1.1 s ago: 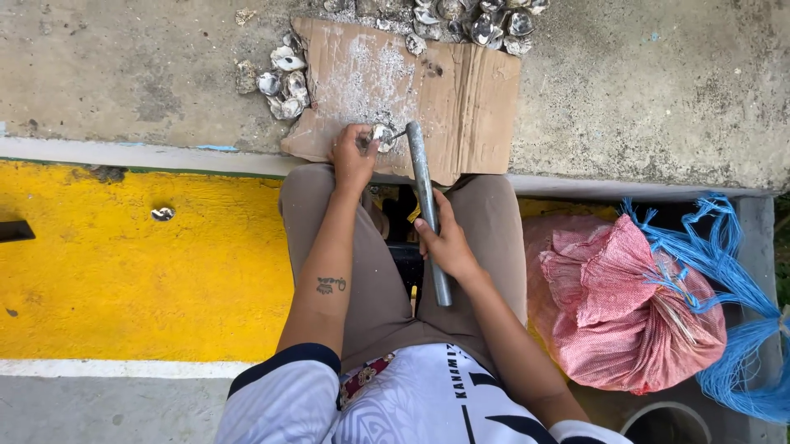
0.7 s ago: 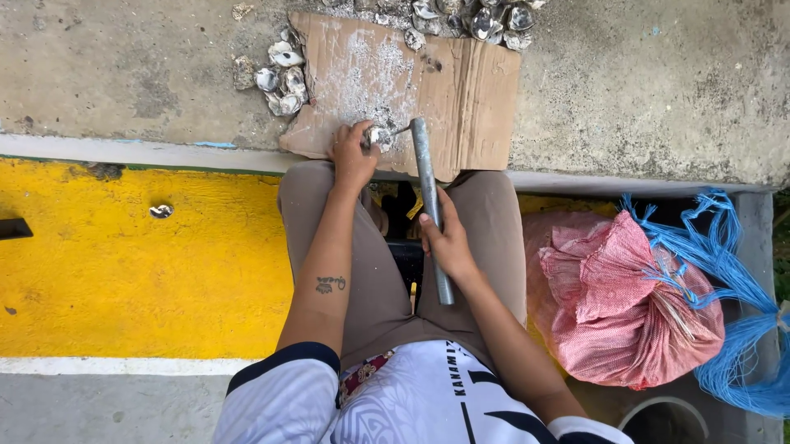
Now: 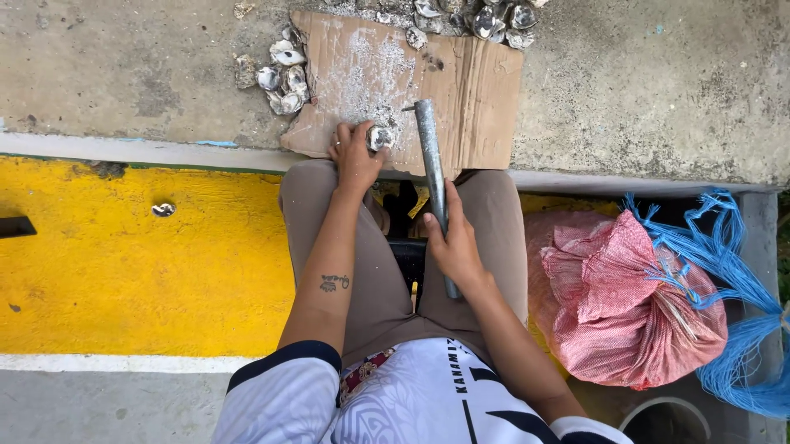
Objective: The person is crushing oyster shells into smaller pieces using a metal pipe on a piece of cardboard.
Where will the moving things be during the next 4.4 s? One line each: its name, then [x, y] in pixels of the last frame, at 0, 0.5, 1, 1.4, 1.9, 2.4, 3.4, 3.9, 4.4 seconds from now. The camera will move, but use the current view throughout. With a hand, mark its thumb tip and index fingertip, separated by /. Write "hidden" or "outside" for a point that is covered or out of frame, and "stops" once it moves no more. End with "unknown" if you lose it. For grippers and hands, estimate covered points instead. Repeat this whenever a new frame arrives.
gray metal pipe with spike: [438, 199] [426, 209] [425, 210] [424, 209] [430, 195] [433, 201] [436, 204] stops
right hand: [428, 215]/[451, 180] [416, 219]/[436, 182] [416, 219]/[434, 183] [417, 219]/[434, 182] [422, 213]/[442, 175] [424, 215]/[443, 180] [428, 216]/[448, 182] [427, 218]/[449, 185] [424, 217]/[441, 183]

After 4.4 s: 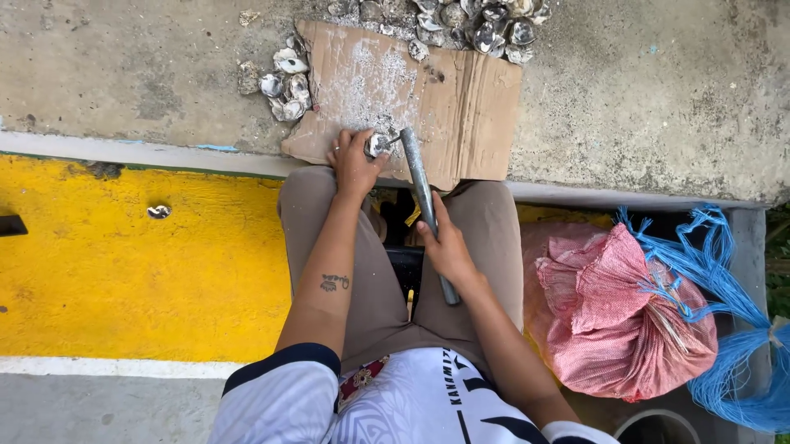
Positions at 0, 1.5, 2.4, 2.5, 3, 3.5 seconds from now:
left hand: [386, 159]/[374, 132] [386, 160]/[373, 134] [372, 155]/[375, 139] [367, 158]/[374, 142] [374, 154]/[366, 134] [383, 164]/[373, 140]

